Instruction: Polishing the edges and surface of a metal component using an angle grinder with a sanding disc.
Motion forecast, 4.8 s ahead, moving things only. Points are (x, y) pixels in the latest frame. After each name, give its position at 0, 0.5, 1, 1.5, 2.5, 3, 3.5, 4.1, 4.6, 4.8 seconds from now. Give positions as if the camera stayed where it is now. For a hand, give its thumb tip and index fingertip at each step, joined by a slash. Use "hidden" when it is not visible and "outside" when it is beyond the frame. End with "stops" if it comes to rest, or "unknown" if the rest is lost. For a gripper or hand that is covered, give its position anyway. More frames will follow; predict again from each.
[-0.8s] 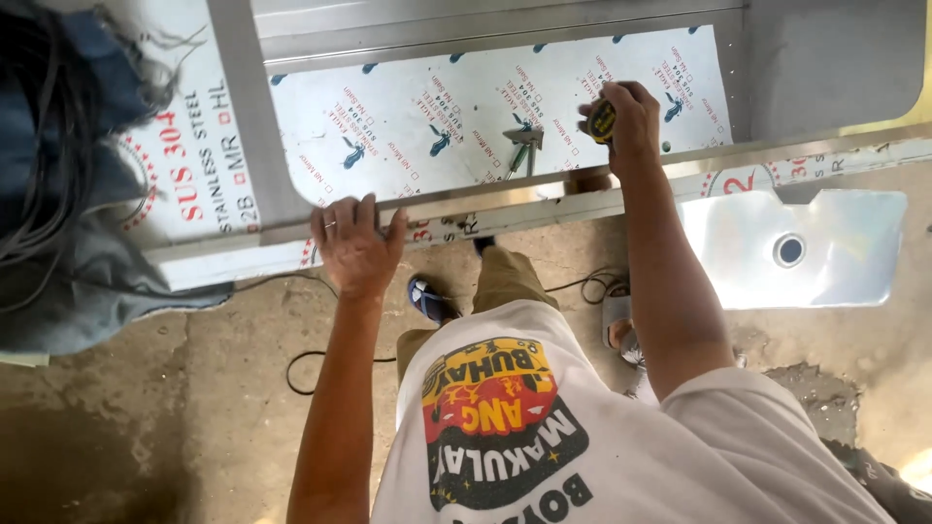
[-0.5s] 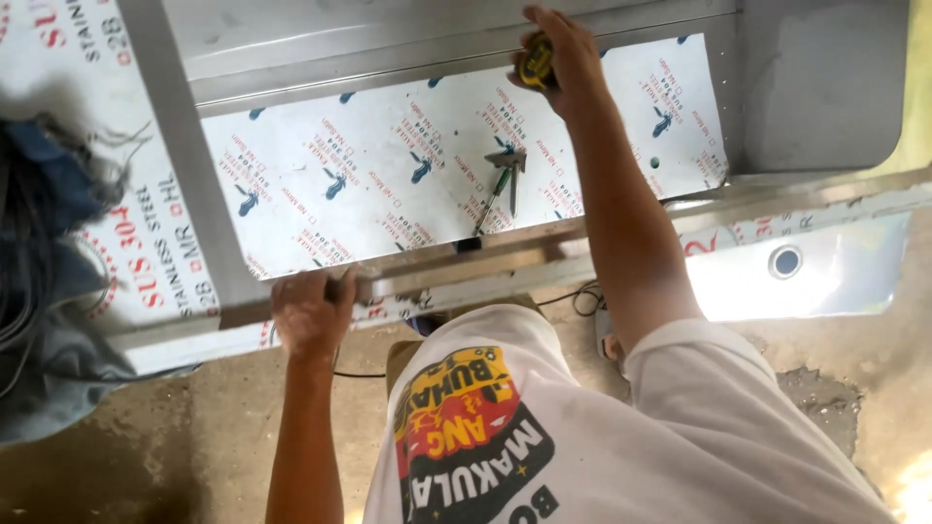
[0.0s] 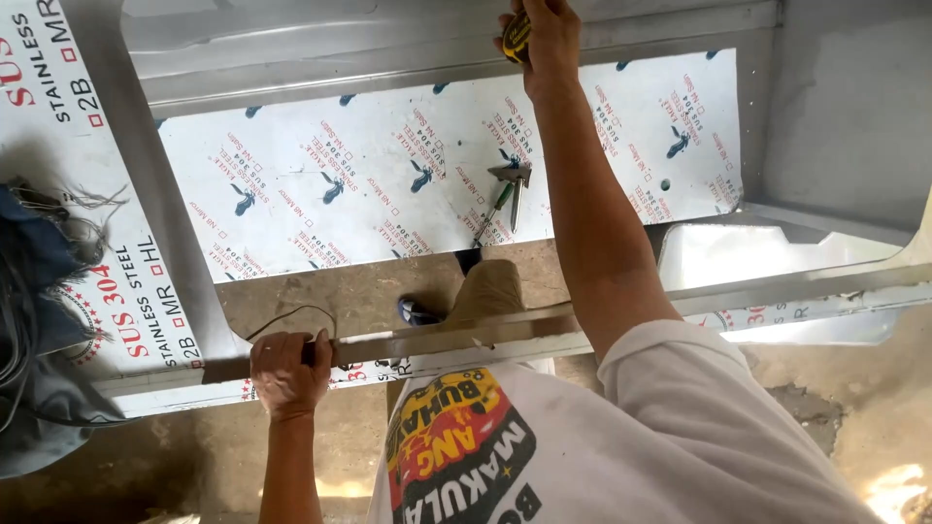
yellow and black tape measure: (515, 38) (535, 33) (546, 35) (540, 34) (159, 488) outside outside outside outside outside
left hand: (322, 333)/(310, 347) (317, 328)/(307, 345) (319, 331)/(310, 345) (336, 320)/(331, 333) outside/(99, 521) outside unknown
right hand: outside outside outside outside (133, 490)/(147, 483) outside outside outside outside outside

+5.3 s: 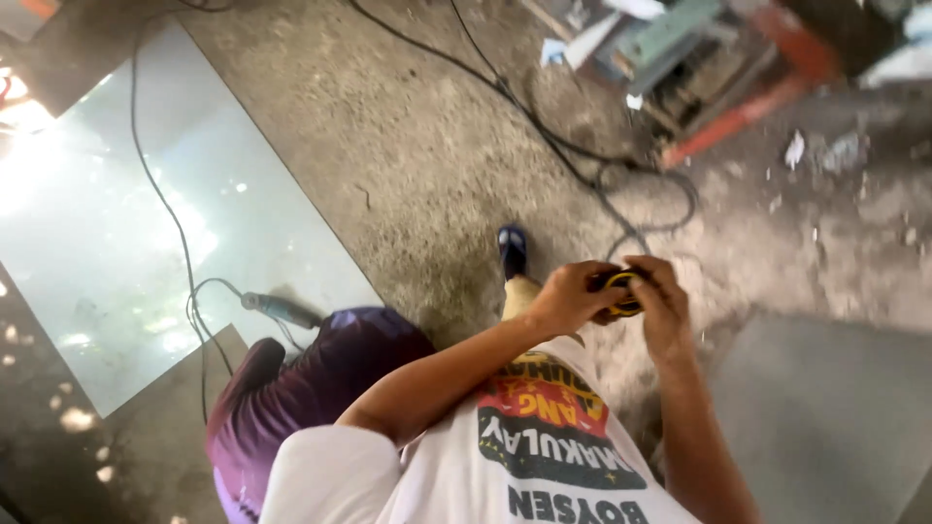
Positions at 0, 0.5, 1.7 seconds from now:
yellow and black tape measure: (620, 293) (450, 48) outside
left hand: (619, 289)/(620, 274) (438, 32)/(444, 41) outside
right hand: (644, 280)/(635, 264) (443, 69)/(432, 20) outside

